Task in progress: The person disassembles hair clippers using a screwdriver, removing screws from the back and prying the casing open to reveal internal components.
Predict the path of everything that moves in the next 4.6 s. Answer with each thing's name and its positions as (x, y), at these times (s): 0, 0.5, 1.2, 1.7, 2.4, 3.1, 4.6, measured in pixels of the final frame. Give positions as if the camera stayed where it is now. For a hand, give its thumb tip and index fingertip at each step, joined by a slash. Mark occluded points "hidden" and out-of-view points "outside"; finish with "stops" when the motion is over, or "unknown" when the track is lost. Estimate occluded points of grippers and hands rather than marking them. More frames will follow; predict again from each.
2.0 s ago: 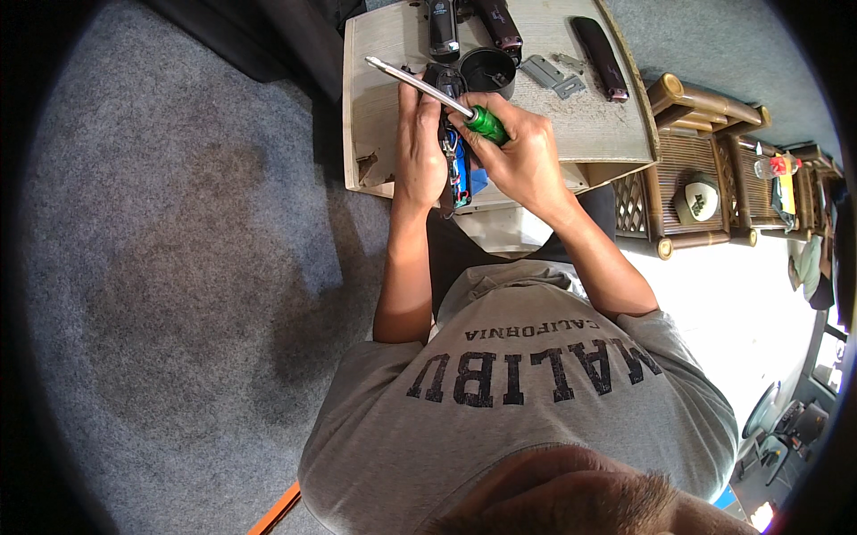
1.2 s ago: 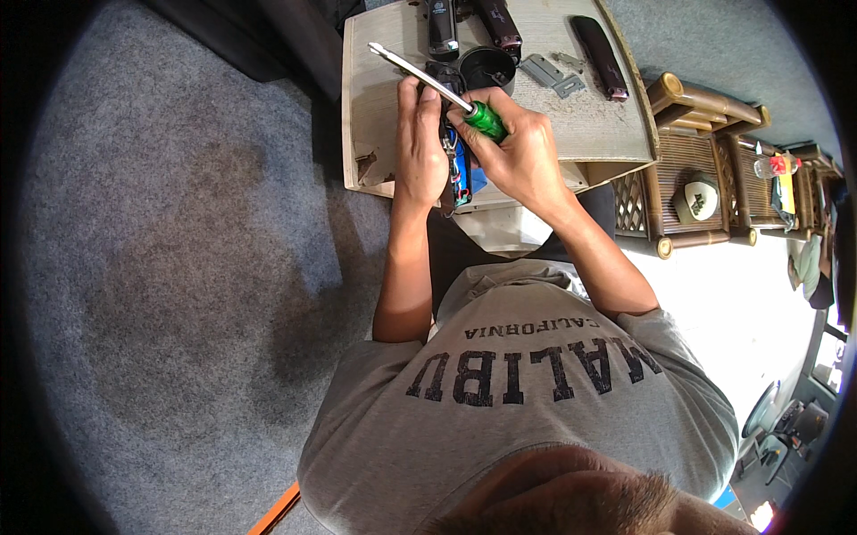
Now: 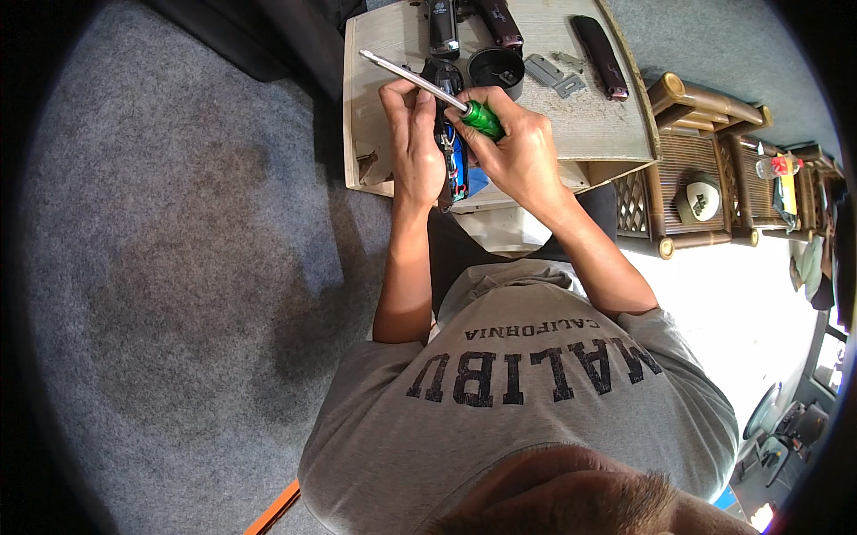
green-handled screwdriver: (467, 110) (465, 119) (471, 101) (471, 106) (475, 93) (474, 93) (514, 94)
left hand: (424, 97)/(426, 76) (424, 94)/(420, 79) (432, 113)/(423, 82) (446, 115)/(431, 76) (444, 109)/(432, 73) (444, 116)/(433, 73) (450, 103)/(443, 74)
right hand: (457, 130)/(463, 105) (458, 133)/(460, 106) (459, 114)/(466, 96) (464, 126)/(467, 97) (461, 116)/(467, 102) (462, 115)/(466, 102) (512, 120)/(524, 93)

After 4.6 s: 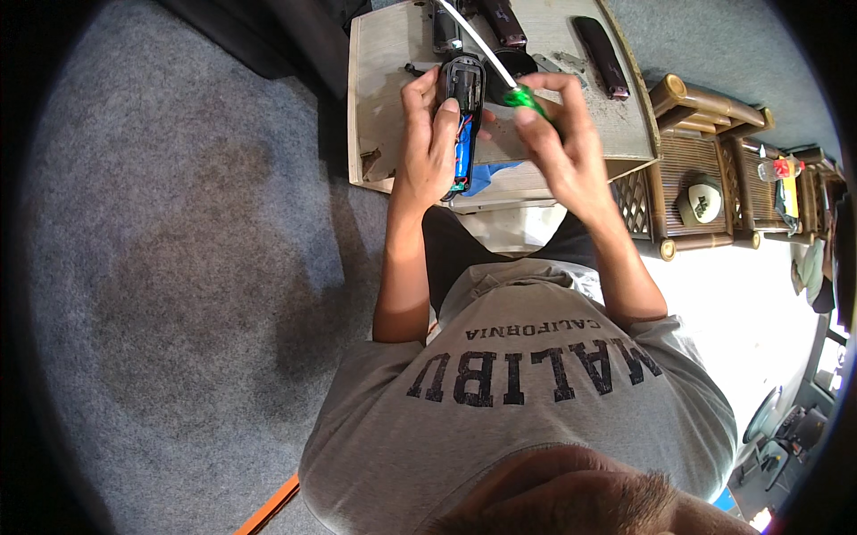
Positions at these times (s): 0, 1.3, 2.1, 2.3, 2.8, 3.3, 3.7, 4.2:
green-handled screwdriver: (516, 92) (567, 123) (567, 115) (557, 109) (561, 98) (561, 101) (560, 98) (551, 92)
right hand: (513, 118)/(525, 92) (587, 149)/(580, 117) (596, 137)/(581, 108) (596, 126)/(575, 99) (597, 114)/(577, 84) (601, 116)/(579, 86) (604, 115)/(576, 81) (600, 111)/(563, 75)

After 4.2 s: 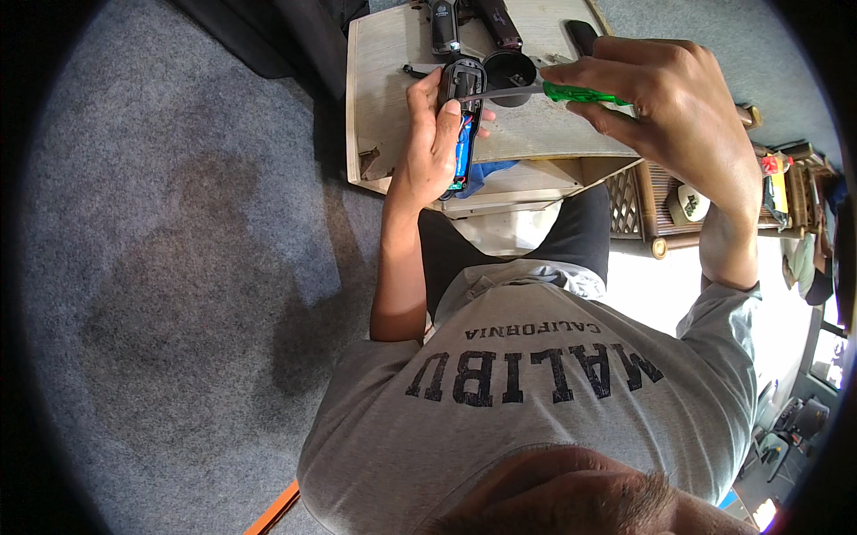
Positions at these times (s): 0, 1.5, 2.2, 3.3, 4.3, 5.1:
green-handled screwdriver: (549, 90) (542, 83) (538, 76) (537, 69) (544, 121) (538, 143)
right hand: (595, 107)/(560, 72) (591, 101)/(596, 69) (579, 96)/(579, 57) (579, 77)/(580, 39) (566, 170)/(575, 123) (599, 264)/(606, 224)

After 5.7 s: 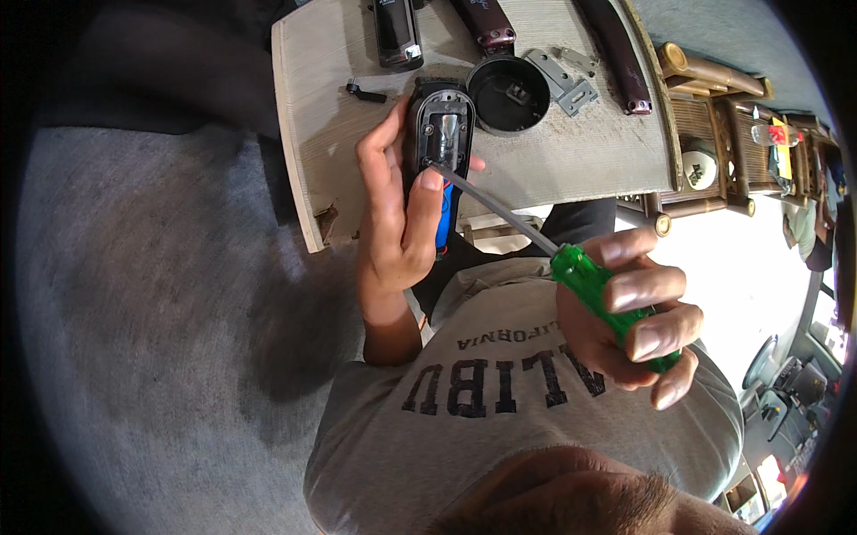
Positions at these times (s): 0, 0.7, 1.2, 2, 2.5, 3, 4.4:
green-handled screwdriver: (564, 259) (569, 280) (573, 274) (530, 235) (517, 274) (519, 279) (505, 306)
left hand: (433, 168)/(408, 101) (438, 174)/(404, 103) (434, 173)/(404, 104) (436, 147)/(418, 92) (425, 136)/(410, 90) (424, 136)/(409, 87) (438, 142)/(407, 93)
right hand: (640, 414)/(662, 420) (644, 402)/(674, 424) (635, 413)/(666, 446) (663, 409)/(757, 400) (584, 316)/(658, 284) (578, 305)/(681, 301) (519, 313)/(696, 367)

